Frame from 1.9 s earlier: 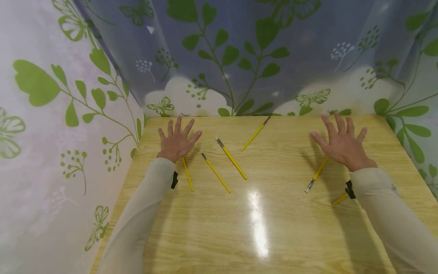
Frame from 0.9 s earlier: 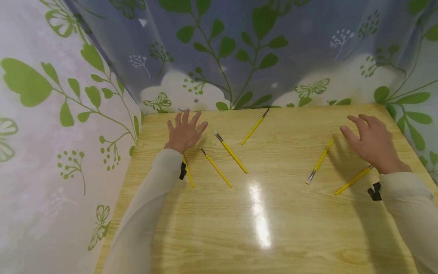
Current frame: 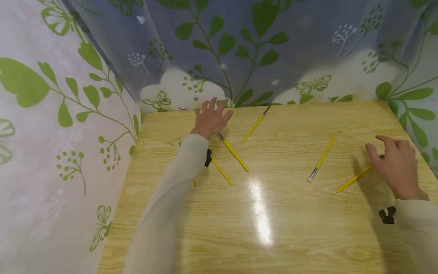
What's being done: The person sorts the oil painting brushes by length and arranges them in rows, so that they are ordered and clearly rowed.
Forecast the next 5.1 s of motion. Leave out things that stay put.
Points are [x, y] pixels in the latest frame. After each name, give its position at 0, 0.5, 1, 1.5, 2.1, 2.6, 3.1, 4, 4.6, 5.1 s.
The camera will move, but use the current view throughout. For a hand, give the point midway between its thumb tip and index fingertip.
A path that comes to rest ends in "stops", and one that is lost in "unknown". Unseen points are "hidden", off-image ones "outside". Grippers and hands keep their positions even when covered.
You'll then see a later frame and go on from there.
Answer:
long thin yellow brush with dark tip: [256, 125] [256, 125] [256, 125] [256, 125] [258, 127] [262, 125] [257, 129] [259, 139] stops
wide yellow brush with dark bristles: [360, 174] [360, 174] [360, 178] [359, 179] [356, 177] [355, 177] [354, 176] [349, 172] [353, 174] [351, 176]
left hand: [229, 107] [241, 108] [249, 114] [258, 123] [256, 132] [260, 130] [258, 132] [260, 145] [261, 144] [260, 141]
right hand: [366, 140] [363, 158] [355, 164] [354, 167] stops

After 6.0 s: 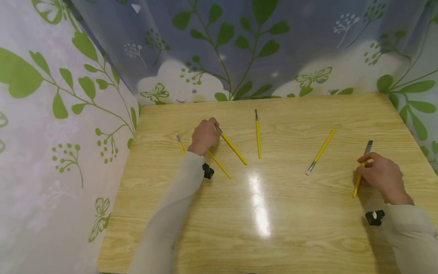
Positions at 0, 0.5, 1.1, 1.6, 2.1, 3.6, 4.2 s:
small yellow brush with pale tip: [183, 152] [183, 152] [184, 159] [179, 158] [182, 144] [179, 139] [180, 139]
left hand: [219, 129] [188, 139] [184, 149] [184, 148] [187, 134] [187, 125] [215, 128]

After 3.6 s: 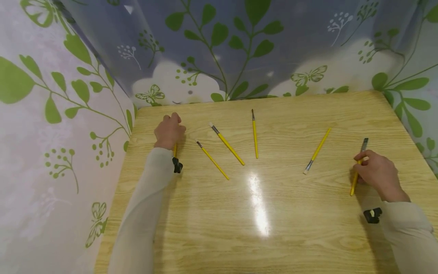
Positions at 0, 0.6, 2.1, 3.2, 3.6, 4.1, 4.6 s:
thick yellow brush with white bristles: [227, 144] [227, 144] [221, 133] stops
left hand: [184, 126] [211, 128] [225, 129] [224, 127] [222, 125] [213, 128] [206, 138]

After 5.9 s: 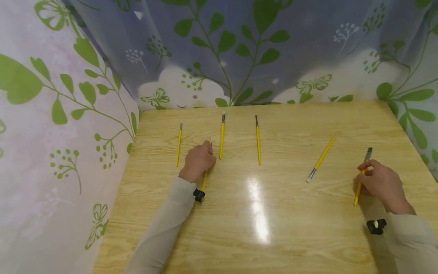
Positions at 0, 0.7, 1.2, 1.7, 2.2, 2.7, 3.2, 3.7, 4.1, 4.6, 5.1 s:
short thin yellow brush: [207, 169] [207, 159] [197, 152] [191, 147] [188, 144] stops
left hand: [211, 155] [210, 147] [200, 141] [192, 136] [190, 134] [189, 134] [190, 133] [193, 128] [210, 122] [245, 122] [273, 131]

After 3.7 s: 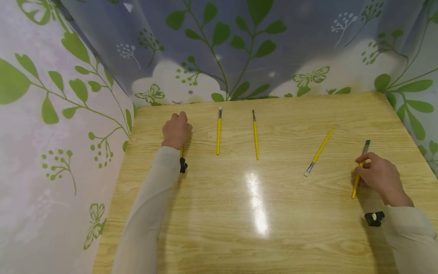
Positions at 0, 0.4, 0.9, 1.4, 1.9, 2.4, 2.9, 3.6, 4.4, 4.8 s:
medium yellow brush with white bristles: [319, 152] [319, 152] [319, 152] [319, 152] [319, 152] [319, 152] [319, 152] [309, 156] [308, 156] [299, 151]
left hand: [190, 125] [206, 118] [242, 117] [271, 127] [293, 139] [311, 154] [316, 159] [312, 158] [311, 152] [303, 149]

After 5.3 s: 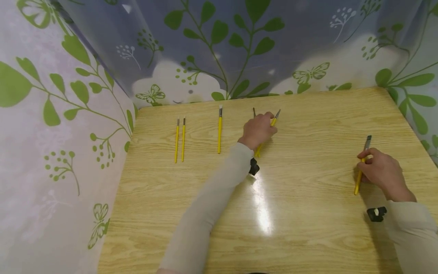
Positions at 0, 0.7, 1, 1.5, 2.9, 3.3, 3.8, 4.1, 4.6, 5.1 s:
thick yellow brush with white bristles: [220, 129] [220, 129] [220, 129] [220, 129] [220, 129] [220, 129] [217, 133] [219, 133] [231, 139] [260, 146]
medium yellow brush with white bristles: [268, 132] [247, 129] [247, 132] stops
wide yellow brush with dark bristles: [363, 164] [363, 165] [363, 165] [363, 165] [352, 159] [341, 152] [325, 147] [317, 145] [303, 140] [297, 139]
left hand: [272, 124] [247, 118] [246, 121] [247, 124] [238, 117] [220, 118] [220, 121] [220, 122] [235, 122] [265, 131]
right hand: [353, 159] [353, 160] [353, 159] [353, 160] [341, 152] [330, 146] [315, 142] [307, 139] [293, 136] [287, 135]

